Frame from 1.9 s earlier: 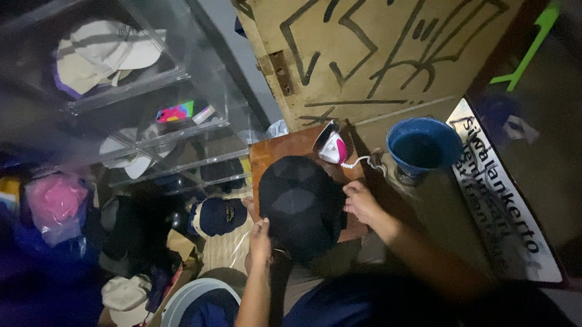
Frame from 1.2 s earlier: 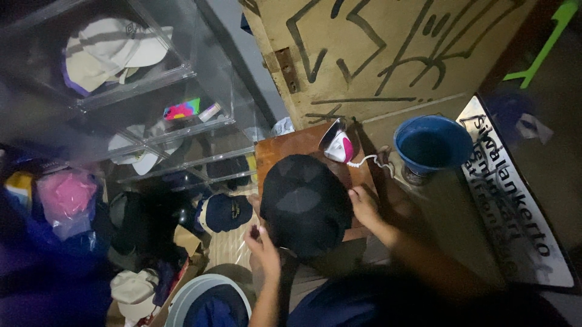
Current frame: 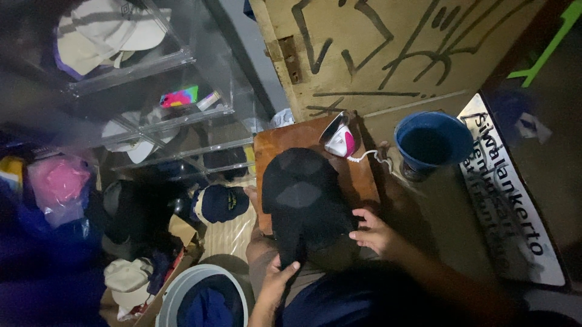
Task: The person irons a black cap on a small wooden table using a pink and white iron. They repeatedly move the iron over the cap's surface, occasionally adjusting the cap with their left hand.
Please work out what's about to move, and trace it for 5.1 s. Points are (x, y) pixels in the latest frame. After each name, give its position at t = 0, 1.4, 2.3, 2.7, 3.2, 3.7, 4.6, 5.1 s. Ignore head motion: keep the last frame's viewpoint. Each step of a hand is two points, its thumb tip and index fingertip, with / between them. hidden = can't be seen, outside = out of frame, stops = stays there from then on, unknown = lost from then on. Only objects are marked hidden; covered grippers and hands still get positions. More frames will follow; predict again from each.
pink and white iron: (338, 137) (338, 137) (338, 137) (336, 136) (337, 137) (336, 138) (370, 205) (362, 229)
left hand: (297, 263)/(296, 250) (299, 257)/(278, 240) (322, 254)/(321, 255) (316, 260)/(313, 261) (315, 260)/(312, 253) (303, 196)/(293, 175) (303, 195)/(288, 163) (308, 203)/(287, 166)
right hand: (352, 234)/(352, 213) (344, 243)/(348, 225) (337, 168)/(325, 163) (332, 154)/(330, 154) (344, 166)/(340, 161) (341, 150)/(351, 144) (382, 189)/(383, 180) (370, 191)/(371, 179)

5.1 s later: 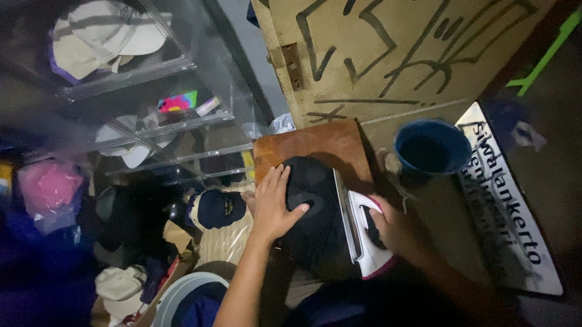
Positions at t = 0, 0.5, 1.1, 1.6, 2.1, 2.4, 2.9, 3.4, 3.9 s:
pink and white iron: (364, 230) (365, 220) (362, 204) (360, 205) (359, 204) (361, 213) (361, 213) (360, 207) (364, 186)
left hand: (310, 204)/(289, 167) (311, 200)/(288, 164) (310, 199)/(287, 163) (310, 197)/(287, 162) (275, 177)/(277, 157) (280, 180)/(275, 155) (283, 178)/(277, 156) (282, 181)/(274, 157) (286, 226)/(265, 208)
right hand: (372, 191)/(373, 180) (376, 195)/(377, 187) (369, 186)/(368, 176) (371, 187)/(369, 177) (370, 187)/(370, 177) (374, 196)/(374, 186) (371, 200)/(371, 188) (370, 193)/(369, 183) (371, 170)/(365, 164)

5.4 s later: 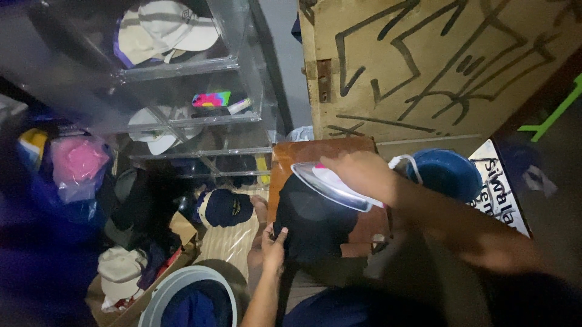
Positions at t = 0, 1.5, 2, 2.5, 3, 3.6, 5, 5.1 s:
pink and white iron: (335, 184) (317, 174) (313, 174) (311, 173) (309, 175) (306, 177) stops
left hand: (285, 229)/(278, 222) (284, 227)/(274, 222) (284, 228)/(274, 224) (273, 223)/(273, 221) (272, 216)/(267, 211) (283, 315)/(296, 285) (279, 204)/(279, 205) (276, 202)/(274, 201)
right hand: (339, 168)/(326, 163) (303, 153)/(308, 152) (296, 159)/(304, 157) (295, 159)/(305, 154) (294, 163)/(305, 157) (291, 166)/(302, 159) (286, 173)/(301, 163) (287, 177)/(299, 165)

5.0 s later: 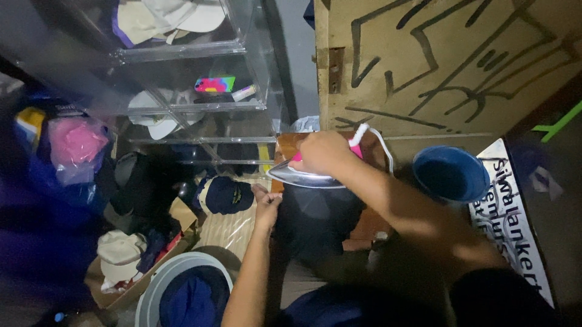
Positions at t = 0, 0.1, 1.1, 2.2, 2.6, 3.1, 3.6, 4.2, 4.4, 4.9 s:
pink and white iron: (314, 170) (314, 173) (304, 174) (302, 171) (334, 176) (352, 194) (358, 212) (352, 203) (357, 213) (353, 197)
left hand: (282, 195)/(282, 196) (279, 193)/(277, 192) (277, 191)/(272, 190) (274, 192)/(270, 189) (274, 192)/(271, 189) (282, 194)/(278, 190) stops
right hand: (293, 164)/(308, 155) (293, 168)/(307, 156) (284, 170)/(297, 160) (280, 168)/(294, 159) (316, 155)/(335, 152) (337, 173)/(357, 170) (353, 196)/(362, 197) (345, 181)/(356, 182) (355, 196)/(365, 198) (343, 175)/(354, 174)

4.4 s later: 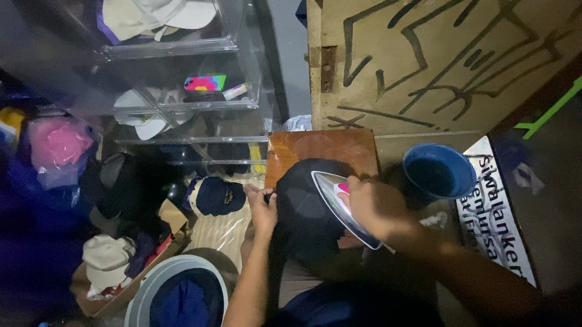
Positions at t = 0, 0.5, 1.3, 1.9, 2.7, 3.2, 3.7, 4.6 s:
black cap: (312, 210) (310, 210) (309, 210) (309, 211) (308, 211) (304, 195) (304, 192) (304, 197)
pink and white iron: (347, 207) (343, 191) (338, 195) (334, 184) (344, 201) (346, 179) (346, 185) (326, 168)
left hand: (272, 192)/(269, 188) (271, 192)/(269, 188) (270, 194)/(269, 191) (270, 196)/(269, 193) (270, 197)/(269, 195) (266, 203)/(270, 202) (265, 209)/(252, 206) (268, 186)/(263, 172)
right hand: (345, 190)/(355, 193) (333, 170)/(344, 169) (331, 178)/(343, 179) (327, 161)/(337, 163) (341, 191)/(355, 192) (341, 160)/(352, 159) (335, 159)/(347, 160) (325, 142)/(328, 146)

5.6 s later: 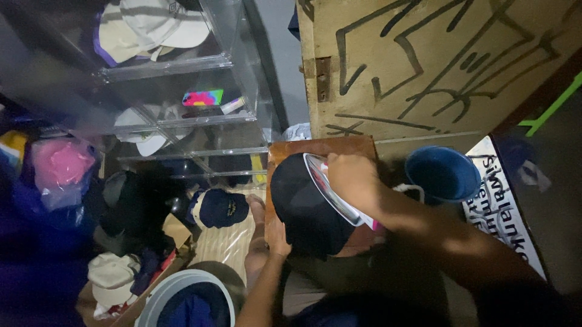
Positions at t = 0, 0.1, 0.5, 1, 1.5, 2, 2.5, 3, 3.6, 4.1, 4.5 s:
pink and white iron: (339, 189) (331, 181) (345, 198) (331, 175) (325, 171) (340, 184) (344, 190) (330, 169) (328, 170) (326, 167) (344, 183)
left hand: (287, 219)/(283, 212) (291, 216)/(288, 206) (285, 206)/(282, 201) (289, 218)/(285, 208) (293, 219)/(291, 209) (286, 216)/(288, 208) (277, 197)/(274, 187) (280, 215)/(281, 203) (289, 211)/(289, 201) (283, 212)/(284, 206) (286, 209)/(288, 198)
right hand: (336, 162)/(339, 169) (327, 153)/(331, 158) (339, 173)/(345, 179) (326, 148)/(331, 156) (318, 145)/(324, 153) (334, 159)/(339, 163) (333, 163)/(341, 171) (322, 145)/(331, 149) (321, 142)/(325, 149) (319, 143)/(325, 149) (334, 159)/(343, 164)

